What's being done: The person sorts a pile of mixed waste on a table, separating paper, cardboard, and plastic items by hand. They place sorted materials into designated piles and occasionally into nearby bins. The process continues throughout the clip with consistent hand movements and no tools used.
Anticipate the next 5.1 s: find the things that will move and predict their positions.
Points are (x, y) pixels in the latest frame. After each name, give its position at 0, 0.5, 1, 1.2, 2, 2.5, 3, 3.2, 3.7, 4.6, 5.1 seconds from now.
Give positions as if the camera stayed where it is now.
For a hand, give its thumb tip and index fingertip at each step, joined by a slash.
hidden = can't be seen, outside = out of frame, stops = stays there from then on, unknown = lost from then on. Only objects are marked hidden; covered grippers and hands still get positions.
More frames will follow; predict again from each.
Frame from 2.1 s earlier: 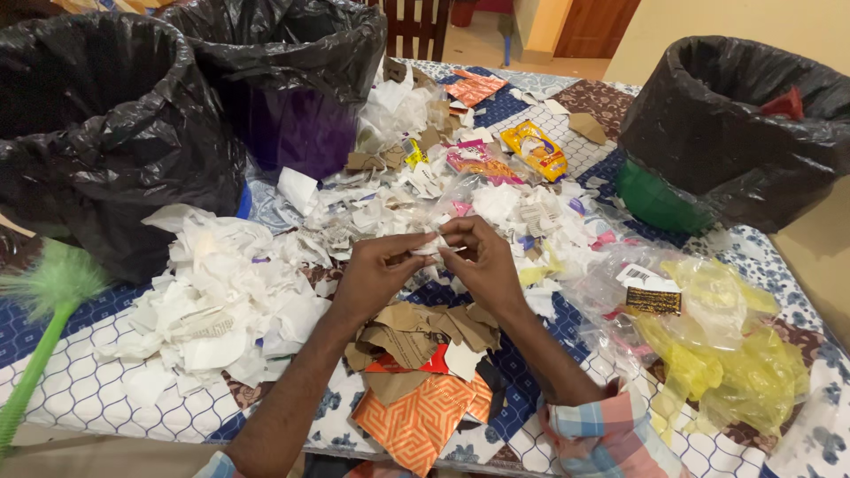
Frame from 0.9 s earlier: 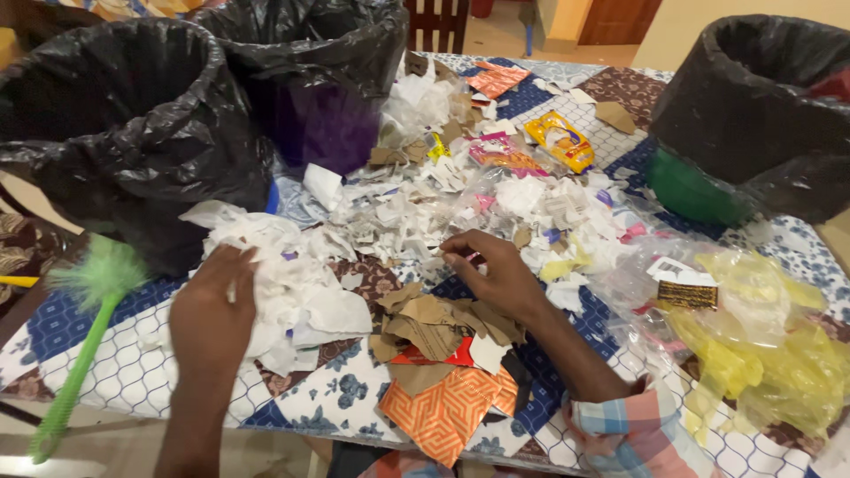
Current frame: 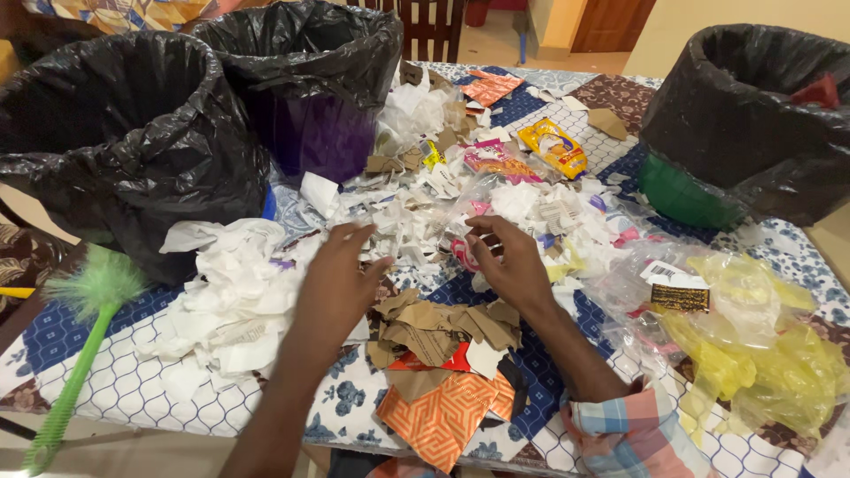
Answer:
torn white paper piece: hidden (422, 242) (419, 225) (433, 226) (446, 243) (463, 237) (449, 234) (422, 237) (253, 260) hidden hidden
left hand: (389, 263)/(370, 230) (419, 257)/(418, 246) (414, 236)/(417, 215) (422, 229)/(420, 216) (433, 249)/(445, 226) (451, 240)/(463, 235) (437, 238)/(440, 228) (405, 251)/(402, 241) (234, 269)/(240, 246) (299, 275)/(276, 246) (424, 241)/(402, 207)
right hand: (470, 241)/(471, 224) (465, 248)/(463, 234) (465, 250)/(464, 232) (464, 248)/(467, 218) (468, 255)/(455, 236) (479, 244)/(490, 221) (466, 250)/(468, 226) (467, 247)/(470, 224) (469, 249)/(466, 231) (470, 245)/(467, 230) (444, 265)/(441, 249)

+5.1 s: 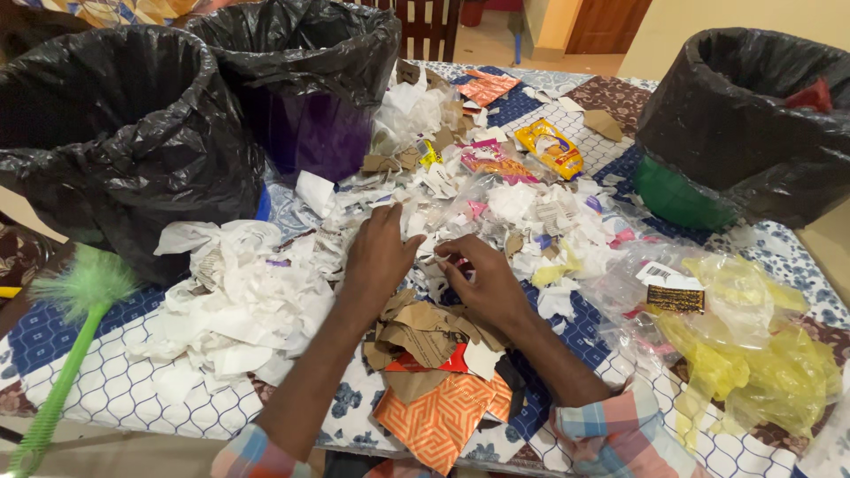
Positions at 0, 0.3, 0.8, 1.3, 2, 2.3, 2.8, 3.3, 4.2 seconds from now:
crumpled white tissue: (421, 219) (422, 221) (416, 213) (420, 211) (443, 235) (448, 246) (356, 246) (265, 262) hidden
left hand: (420, 241)/(398, 207) (406, 238)/(408, 219) (400, 228)/(395, 214) (399, 219)/(397, 200) (428, 236)/(443, 230) (444, 241)/(448, 226) (344, 249)/(343, 234) (282, 278)/(266, 264) (336, 314)/(334, 291)
right hand: (441, 266)/(438, 250) (442, 265)/(439, 249) (449, 258)/(450, 239) (453, 249)/(469, 203) (467, 249)/(468, 229) (460, 254)/(458, 238) (464, 255)/(468, 218) (467, 251)/(470, 218) (523, 210)/(533, 186)

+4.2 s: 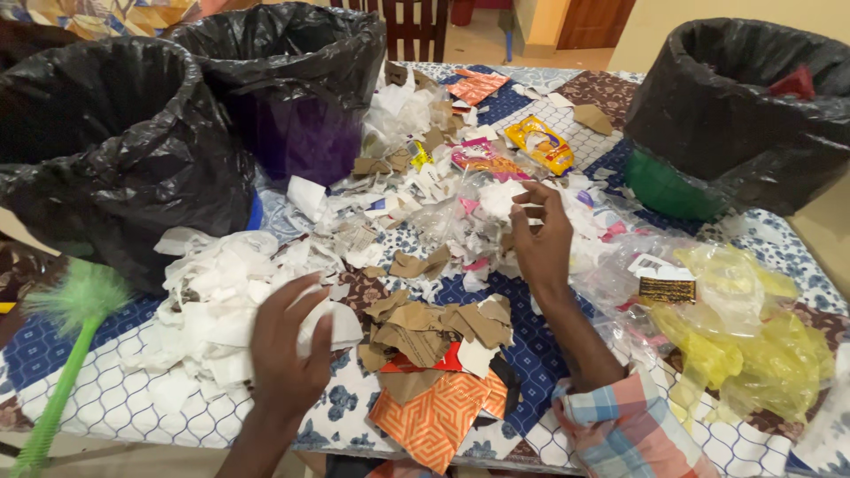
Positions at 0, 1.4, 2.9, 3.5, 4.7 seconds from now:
clear plastic bag: (442, 219) (418, 201) (467, 211) (624, 267) (609, 315)
left hand: (328, 314)/(325, 291) (391, 212)/(378, 177) (425, 232)/(424, 226) (421, 228)/(419, 221) (427, 232)/(423, 223)
right hand: (514, 207)/(523, 183) (490, 218)/(496, 207) (468, 226)/(461, 221) (649, 294)/(636, 257) (570, 278)/(566, 232)

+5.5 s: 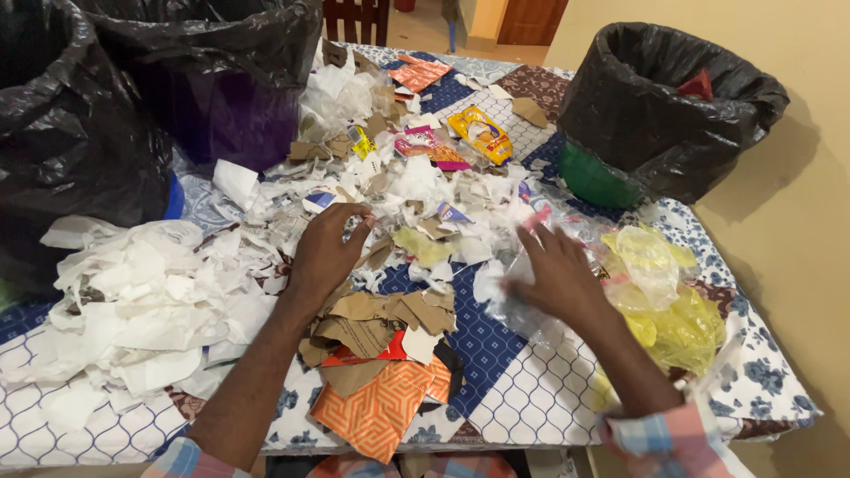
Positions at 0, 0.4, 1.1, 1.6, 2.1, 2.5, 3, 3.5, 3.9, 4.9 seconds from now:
clear plastic bag: (534, 308) (570, 334) (539, 317) stops
small white tissue scrap: (489, 281) (489, 281) (489, 281) (489, 281) (481, 287) (477, 287) (416, 240) (406, 237) (388, 233) hidden
left hand: (371, 220)/(366, 213) (370, 222)/(363, 215) (367, 225)/(363, 216) (367, 223)/(363, 215) (365, 224)/(361, 215) (366, 224)/(361, 216) (401, 250)/(403, 219) (396, 247)/(404, 225) (379, 235)/(385, 223) (228, 272)/(186, 253)
right hand: (508, 283)/(522, 224) (552, 324)/(549, 275) (542, 265)/(538, 256) (525, 251)/(527, 240) (479, 293)/(468, 257) (481, 278)/(470, 272) (428, 240)/(421, 228) (416, 248)/(417, 228) (420, 257)/(425, 209) (449, 231)/(458, 198)

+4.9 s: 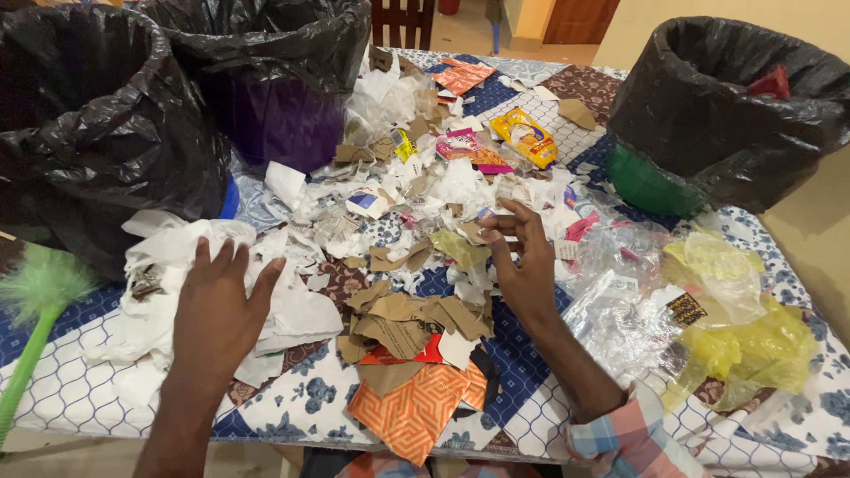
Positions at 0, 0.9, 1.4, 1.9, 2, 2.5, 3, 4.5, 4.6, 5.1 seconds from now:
yellow plastic scrap: (457, 247) (449, 241) (452, 248) (446, 259) (459, 255) (686, 265) hidden hidden hidden hidden
left hand: (279, 267)/(243, 248) (431, 252)/(433, 237) (442, 264)/(444, 240) (426, 247)/(432, 243) (423, 243)/(429, 238) (415, 236)/(423, 232) (408, 229)/(417, 234) (408, 252)/(412, 229) (409, 251)/(411, 232) (405, 250)/(415, 226)
right hand: (491, 236)/(502, 203) (470, 257)/(461, 246) (474, 252)/(462, 236) (468, 259)/(461, 245) (481, 258)/(471, 247) (683, 273)/(681, 263) (620, 286)/(638, 246) (499, 235)/(502, 223) (506, 224)/(514, 216) (507, 231)/(510, 218)

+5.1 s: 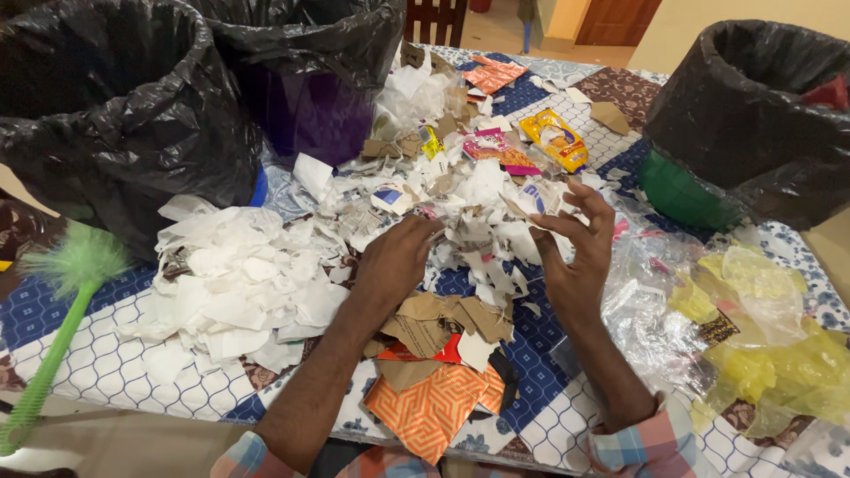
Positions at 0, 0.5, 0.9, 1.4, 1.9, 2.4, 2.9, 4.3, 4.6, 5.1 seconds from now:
brown and white cardboard scrap: (522, 212) (444, 324) (477, 305) stops
white card scrap with red circle: hidden hidden hidden hidden hidden hidden (431, 216) (460, 280) (459, 297) (459, 305)
left hand: (428, 247)/(439, 223) (430, 246)/(429, 232) (425, 246)/(423, 234) (423, 245)/(424, 234) (425, 245)/(423, 239) (422, 242)/(422, 234) (428, 223)/(428, 208) (444, 273)/(453, 261) (459, 292)/(460, 276) (455, 317)/(467, 289)
right hand: (534, 233)/(538, 220) (493, 328)/(460, 334) (496, 271)/(478, 259) (507, 293)/(491, 282) (468, 298)/(469, 288) (538, 240)/(534, 215) (535, 240)/(550, 198) (536, 225)/(536, 220) (535, 225)/(558, 192) (493, 248)/(489, 236)

